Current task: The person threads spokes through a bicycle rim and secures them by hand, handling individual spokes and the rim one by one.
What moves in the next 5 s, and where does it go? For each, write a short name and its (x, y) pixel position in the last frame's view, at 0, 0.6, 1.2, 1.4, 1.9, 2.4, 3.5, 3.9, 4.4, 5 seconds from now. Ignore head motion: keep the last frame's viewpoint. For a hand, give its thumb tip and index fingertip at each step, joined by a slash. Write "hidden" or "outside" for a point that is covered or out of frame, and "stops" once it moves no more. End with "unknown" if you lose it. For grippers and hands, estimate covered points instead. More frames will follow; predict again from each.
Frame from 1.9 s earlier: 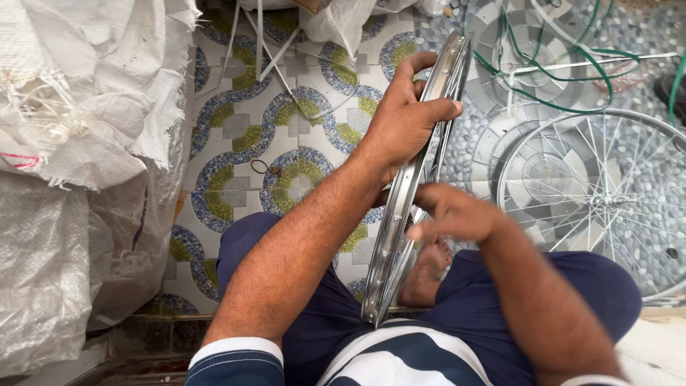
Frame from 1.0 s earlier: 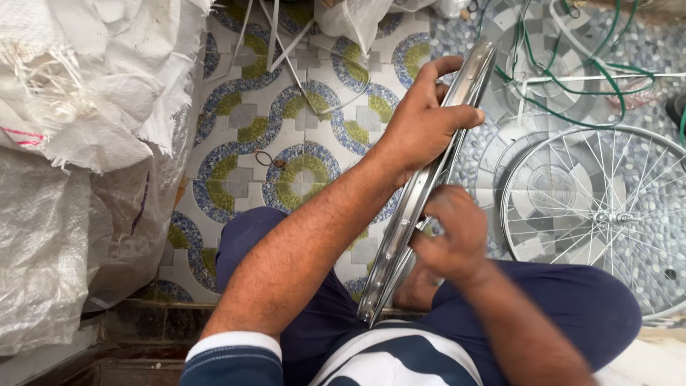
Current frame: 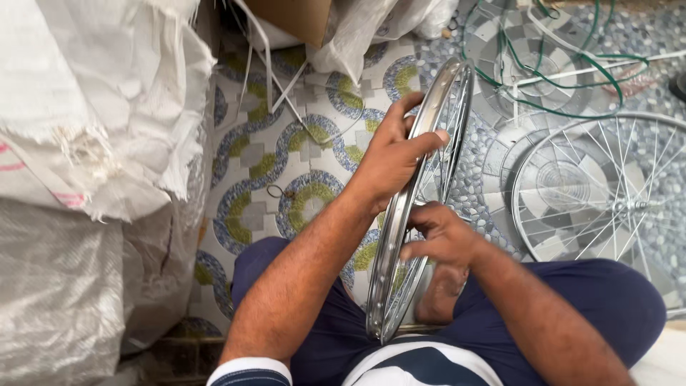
chrome spoked bicycle wheel: (418, 202) (431, 183) (419, 194) (416, 192) (416, 191) (411, 186) (426, 197) (415, 192) (411, 188) (417, 187)
left hand: (442, 134)/(423, 94) (435, 125)/(435, 136) (445, 131)/(431, 81) (447, 127)/(426, 77) (450, 128)/(426, 79) (441, 123)/(424, 77) (467, 127)/(444, 77) (447, 123)/(423, 79) stops
right hand: (402, 255)/(392, 237) (413, 215)/(409, 203) (408, 252)/(415, 233) (385, 235)/(402, 209) (383, 219)/(400, 213) (390, 222)/(402, 210) (436, 239)/(418, 207) (392, 238)/(388, 217) (401, 241)/(388, 214) (425, 238)/(409, 220)

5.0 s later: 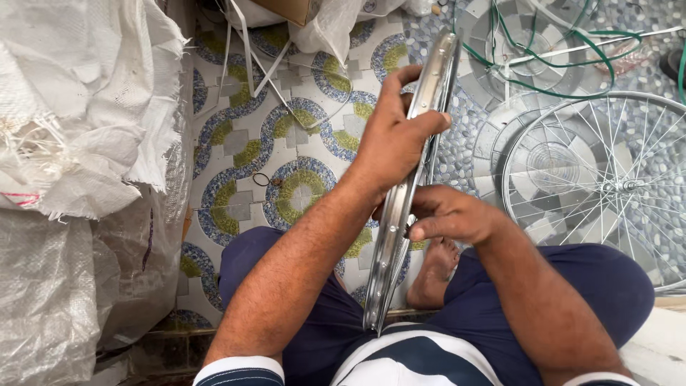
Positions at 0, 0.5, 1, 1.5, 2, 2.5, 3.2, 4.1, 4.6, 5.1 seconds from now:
chrome spoked bicycle wheel: (411, 182) (415, 178) (414, 180) (418, 179) (416, 180) (417, 184) (423, 186) (422, 201) (410, 196) (406, 198)
small metal spoke key: (412, 221) hidden hidden hidden (415, 226) (424, 217) (439, 204) (411, 208) (414, 203) (418, 226)
left hand: (444, 117)/(418, 66) (447, 114)/(422, 67) (451, 114)/(426, 65) (459, 121)/(432, 69) (457, 116)/(429, 64) (453, 120)/(430, 72) (428, 99)/(419, 97) (450, 110)/(432, 56) (446, 115)/(428, 59) (453, 118)/(436, 56)
right hand: (418, 237)/(401, 216) (371, 217)/(380, 200) (393, 217)/(416, 210) (422, 235)/(390, 221) (395, 238)/(375, 222) (410, 243)/(388, 224) (441, 223)/(449, 203) (410, 223)/(417, 174) (376, 207)/(383, 188) (386, 212)/(412, 212)

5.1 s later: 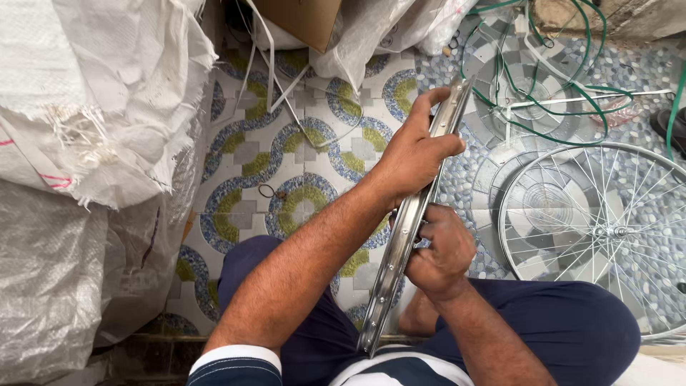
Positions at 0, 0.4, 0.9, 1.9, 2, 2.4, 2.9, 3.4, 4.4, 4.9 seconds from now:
chrome spoked bicycle wheel: (413, 217) (411, 212) (415, 213) (420, 206) (418, 213) (419, 206) stops
right hand: (393, 229)/(418, 230) (404, 230)/(416, 214) (395, 227)/(413, 217) (389, 223)/(396, 215) (385, 227)/(391, 215) (394, 223)/(410, 220) (414, 255)/(407, 220) (387, 225)/(396, 214) (422, 257)/(410, 221) (420, 233)/(412, 211)

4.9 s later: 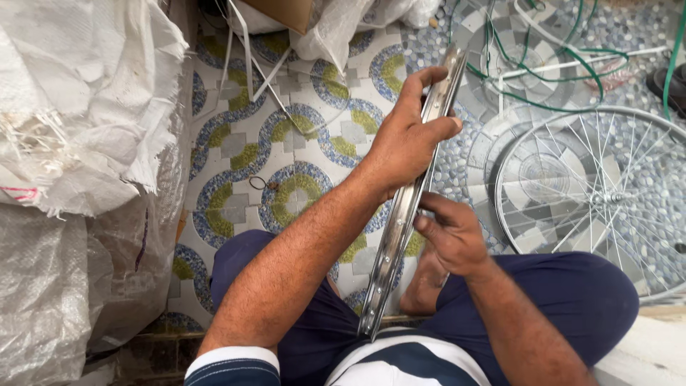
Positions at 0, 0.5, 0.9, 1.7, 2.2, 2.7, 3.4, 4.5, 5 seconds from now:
chrome spoked bicycle wheel: (411, 193) (412, 194) (410, 196) (419, 193) (418, 204) (412, 209) (402, 192) (405, 189) (416, 185)
small metal spoke key: hidden hidden hidden (426, 209) hidden hidden hidden (403, 222) (411, 223)
left hand: (455, 127)/(439, 70) (459, 123)/(443, 68) (455, 126)/(438, 70) (425, 143)/(425, 120) (457, 125)/(446, 61) (435, 126)/(428, 61) (445, 114)/(425, 47) (433, 122)/(413, 61) (432, 123)/(411, 63)
right hand: (413, 221)/(405, 197) (402, 223)/(420, 215) (409, 243)/(407, 214) (420, 223)/(428, 200) (437, 227)/(425, 210) (405, 244)/(385, 214) (407, 235)/(387, 208) (374, 230)/(372, 209) (384, 226)/(392, 211)

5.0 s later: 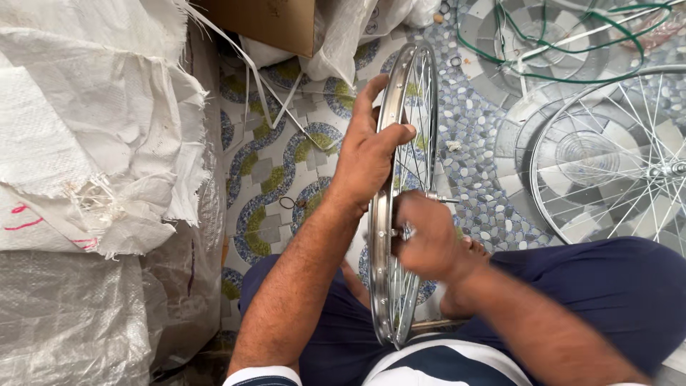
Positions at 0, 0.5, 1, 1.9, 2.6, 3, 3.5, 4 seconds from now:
chrome spoked bicycle wheel: (402, 195) (405, 200) (404, 198) (400, 200) (398, 211) (401, 207) (396, 208) (394, 207)
small metal spoke key: (405, 232) (400, 235) (400, 244) (394, 250) (396, 235) (396, 227) (403, 224) hidden
left hand: (405, 134)/(381, 79) (414, 142)/(388, 82) (412, 137)/(388, 80) (395, 104)/(408, 108) (411, 127)/(393, 86) (406, 131)/(388, 88) (416, 130)/(395, 87) (416, 128)/(390, 85)
right hand: (379, 237)/(385, 222) (405, 249)/(374, 231) (358, 237)/(363, 218) (390, 260)/(384, 243) (396, 247)/(377, 208) (381, 234)/(387, 222) (395, 239)/(394, 212) (361, 228)/(357, 220)

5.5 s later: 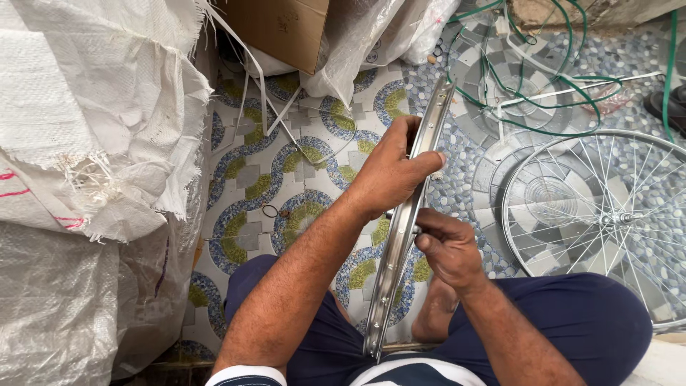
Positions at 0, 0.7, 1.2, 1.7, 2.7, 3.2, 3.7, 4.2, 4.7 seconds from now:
left hand: (441, 157)/(421, 125) (429, 160)/(416, 133) (429, 161)/(419, 138) (432, 150)/(415, 132) (435, 152)/(419, 135) (440, 147)/(415, 118) (433, 151)/(416, 128) (430, 160)/(427, 183) (435, 145)/(426, 125)
right hand: (424, 244)/(411, 219) (390, 245)/(404, 241) (399, 254)/(378, 224) (371, 232)/(375, 217) (413, 249)/(395, 225) (368, 233)/(378, 221) (390, 244)/(399, 227) (444, 253)/(446, 237) (419, 245)/(405, 214)

